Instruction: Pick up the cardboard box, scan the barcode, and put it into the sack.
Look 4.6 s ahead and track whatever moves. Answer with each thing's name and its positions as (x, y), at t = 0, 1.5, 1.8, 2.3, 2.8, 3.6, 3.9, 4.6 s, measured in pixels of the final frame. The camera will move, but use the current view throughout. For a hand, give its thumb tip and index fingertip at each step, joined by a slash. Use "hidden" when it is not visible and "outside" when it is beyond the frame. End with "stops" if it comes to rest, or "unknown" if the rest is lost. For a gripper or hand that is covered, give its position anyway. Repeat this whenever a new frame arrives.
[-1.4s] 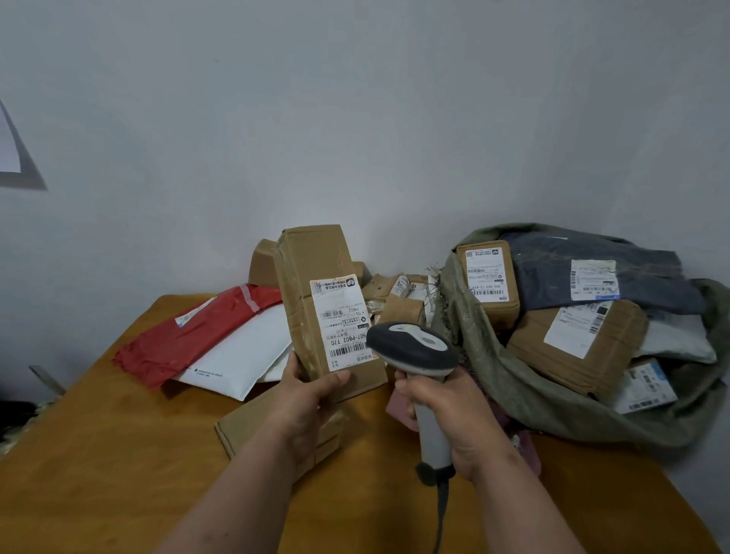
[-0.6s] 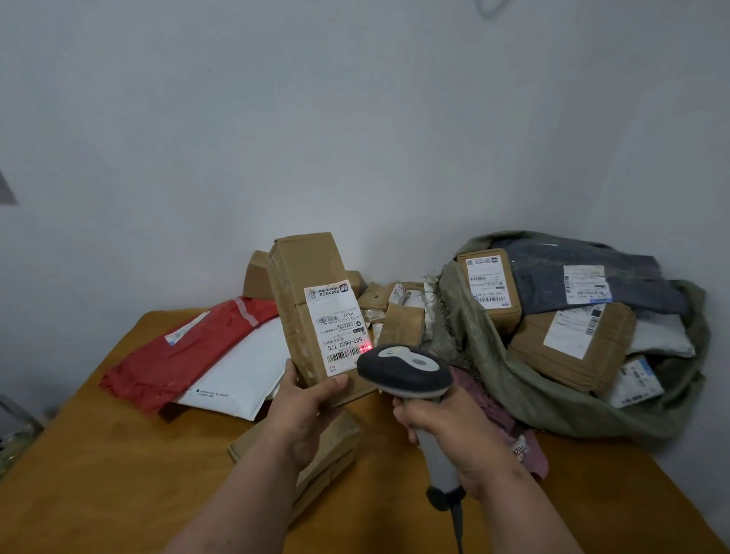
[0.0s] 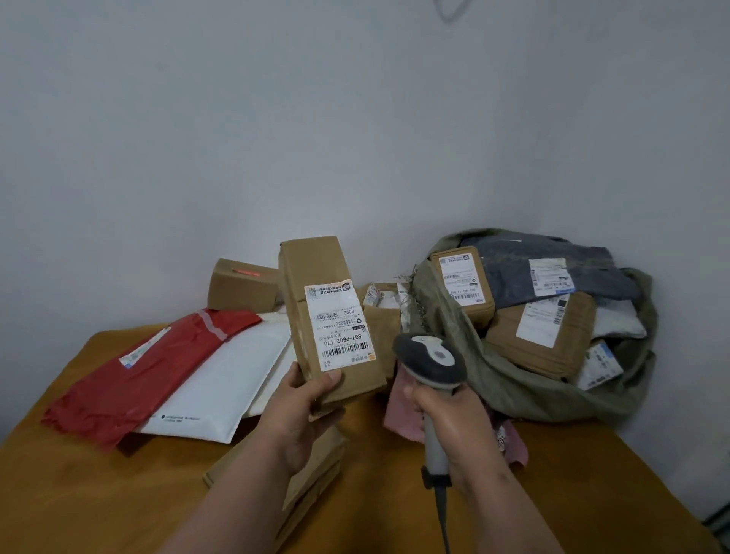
handheld barcode scanner: (432, 388) (536, 299) (522, 291) (358, 364) (280, 330) (264, 264) (270, 279) (292, 284)
long narrow cardboard box: (330, 320) (488, 266) stops
cardboard box with red sticker: (244, 287) (244, 287) (244, 287) (244, 287) (244, 287) (244, 287) (244, 283) (233, 304)
left hand: (343, 376)/(325, 349) (453, 272)/(444, 264) (424, 294)/(417, 287) (271, 371)/(262, 362) (189, 379)/(180, 374) (217, 277)/(199, 272) (221, 273)/(217, 277) (185, 302)/(185, 305)
right hand: (400, 390)/(407, 384) (514, 290)/(531, 289) (502, 288)/(505, 290) (329, 360)/(338, 371) (257, 322)/(263, 332) (247, 259)/(255, 264) (255, 275)/(264, 277) (273, 273)/(287, 273)

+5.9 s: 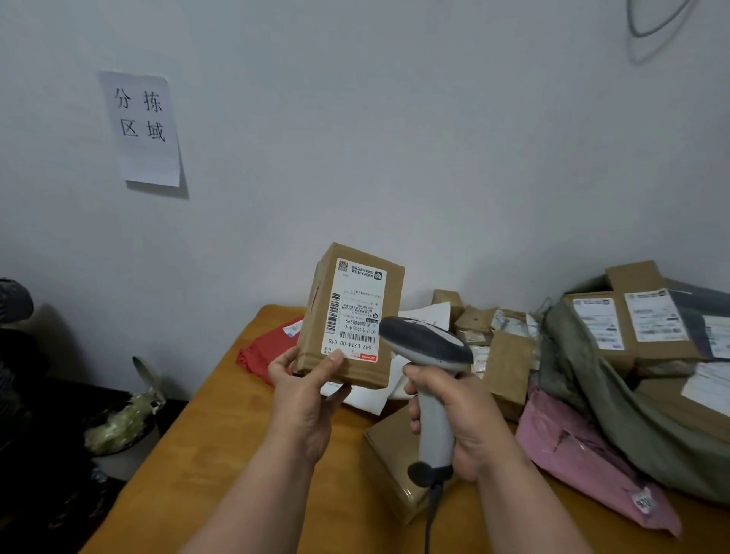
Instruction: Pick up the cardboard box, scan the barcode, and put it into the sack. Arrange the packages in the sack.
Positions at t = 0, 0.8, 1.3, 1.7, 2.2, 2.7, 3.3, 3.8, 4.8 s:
handheld barcode scanner: (429, 377) (566, 462) (620, 469) (669, 430) outside outside outside outside outside
cardboard box with red sticker: (350, 316) (423, 350) (472, 356) (564, 346) (726, 341) (719, 304) (725, 300) stops
green woven sack: (644, 394) (644, 394) (644, 394) (644, 394) (644, 394) (644, 394) (644, 394) (622, 408) (596, 411)
left hand: (344, 357)/(307, 346) (438, 403)/(382, 388) (493, 415)/(429, 394) (578, 388)/(519, 369) (726, 359)/(691, 354) (711, 314)/(695, 313) (571, 347)/(567, 357) (619, 384)/(629, 379) (666, 395)/(678, 409)
right hand: (399, 373)/(401, 373) (540, 474)/(527, 470) (585, 474)/(581, 470) (635, 412)/(637, 405) outside outside outside outside outside

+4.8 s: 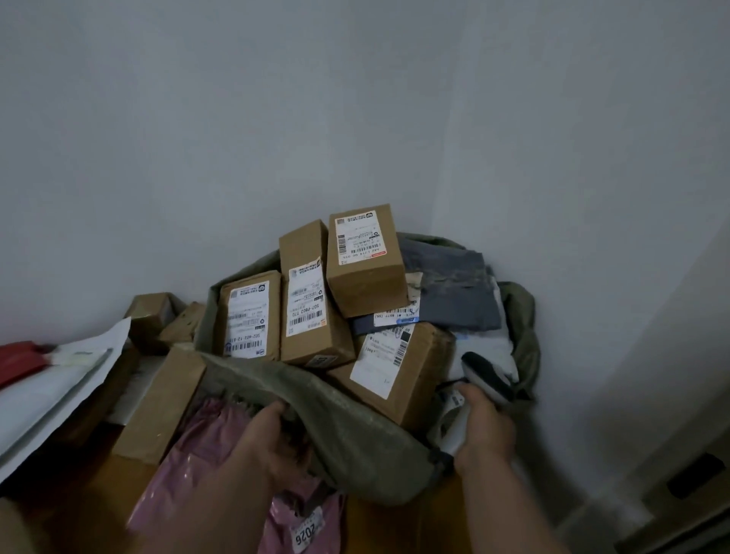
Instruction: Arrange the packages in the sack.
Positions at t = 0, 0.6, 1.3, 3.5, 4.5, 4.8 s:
handheld barcode scanner: (472, 402) (476, 436) (483, 426) (457, 292) (461, 305) (437, 311)
green woven sack: (371, 371) (366, 372) (364, 368) (369, 351) (356, 356) (359, 358)
left hand: (300, 398)/(318, 409) (311, 417)/(320, 435) (321, 449)/(320, 428) (219, 256)/(227, 264) (208, 297)/(203, 333) (223, 281)/(230, 300)
right hand: (454, 387)/(463, 394) (453, 412)/(447, 424) (462, 406)/(461, 408) (435, 281)/(446, 279) (437, 294)/(448, 296) (416, 302)/(427, 305)

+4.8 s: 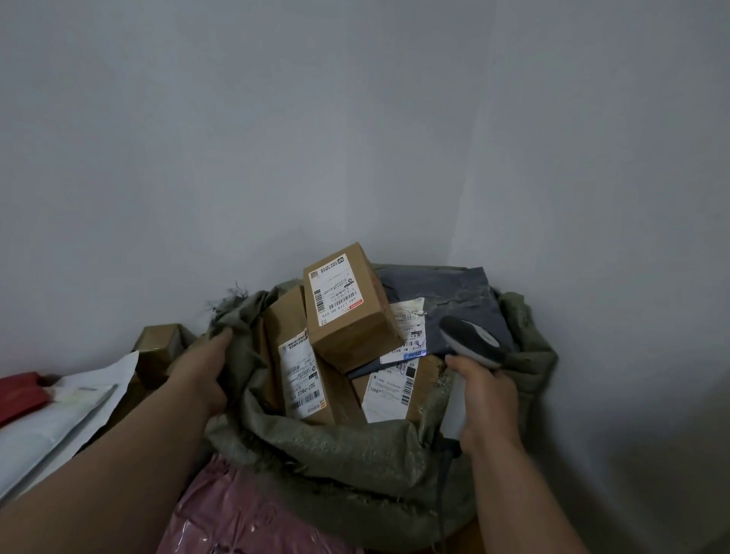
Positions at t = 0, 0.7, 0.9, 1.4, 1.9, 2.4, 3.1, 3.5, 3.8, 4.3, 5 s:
handheld barcode scanner: (467, 366) (463, 359) (519, 354) (541, 378) (550, 319) (529, 328) (538, 344) (519, 335) (524, 287) (525, 296) (543, 326)
green woven sack: (376, 406) (373, 400) (374, 395) (368, 391) (366, 389) (369, 394) (370, 399) (373, 400) (372, 384) stops
left hand: (238, 325)/(243, 342) (315, 303)/(320, 316) (293, 289)/(298, 301) (303, 278)/(314, 277) (317, 296)/(317, 307) (330, 289)/(324, 308) (331, 290)/(318, 329) (300, 314)/(320, 315) (326, 227)/(342, 222) (324, 256)/(326, 247) (296, 300)/(256, 286)
right hand: (444, 356)/(454, 358) (437, 351)/(442, 351) (490, 342)/(489, 340) (519, 359)/(516, 361) (526, 316)/(527, 305) (506, 324)/(504, 318) (513, 328)/(502, 333) (497, 320)/(482, 320) (505, 275)/(492, 273) (500, 288)/(504, 281) (509, 311)/(525, 308)

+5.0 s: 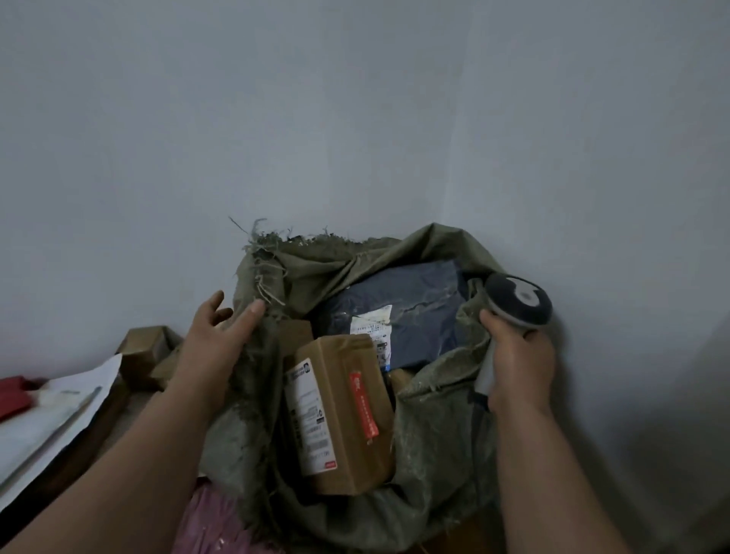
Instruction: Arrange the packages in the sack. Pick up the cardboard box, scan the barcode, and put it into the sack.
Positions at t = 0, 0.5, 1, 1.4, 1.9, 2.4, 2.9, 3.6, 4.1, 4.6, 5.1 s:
handheld barcode scanner: (511, 323) (515, 367) (439, 417) (400, 488) outside (276, 543) outside outside outside outside outside
green woven sack: (363, 386) (353, 374) (359, 370) (364, 370) (370, 365) (389, 372) stops
left hand: (261, 301)/(226, 288) (280, 448)/(271, 454) (182, 401)/(283, 401) (161, 449)/(241, 432) (160, 506)/(202, 494) outside outside outside outside outside outside
right hand: (477, 309)/(494, 305) (472, 358)/(499, 347) (402, 411)/(425, 397) (350, 483)/(377, 473) (432, 518)/(481, 549) (225, 536)/(244, 514) outside outside outside outside outside

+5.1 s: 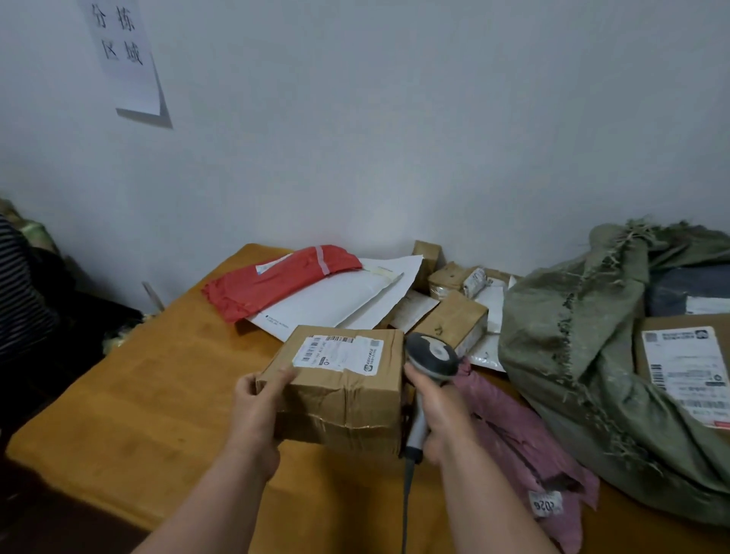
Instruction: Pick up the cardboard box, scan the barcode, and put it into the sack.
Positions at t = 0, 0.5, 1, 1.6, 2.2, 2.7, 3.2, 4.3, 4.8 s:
handheld barcode scanner: (427, 379) (399, 382) (411, 380) (376, 363) (374, 368) (379, 370) (391, 375) (592, 364) outside
wide creased cardboard box: (338, 384) (315, 370) (322, 340) (313, 347) (310, 351) (311, 351) (316, 355) (499, 278) outside
left hand: (290, 359)/(278, 368) (274, 354)/(264, 349) (321, 359)/(280, 343) (311, 363)/(266, 333) (303, 366)/(266, 336) (305, 367)/(267, 337) (312, 372)/(271, 343) (506, 298)/(454, 277) outside
right hand: (396, 365)/(402, 368) (355, 365)/(362, 364) (372, 357)/(390, 358) (350, 369)/(354, 367) (350, 374)/(353, 380) (353, 377)/(355, 374) (363, 381)/(365, 383) (550, 347)/(585, 333) outside

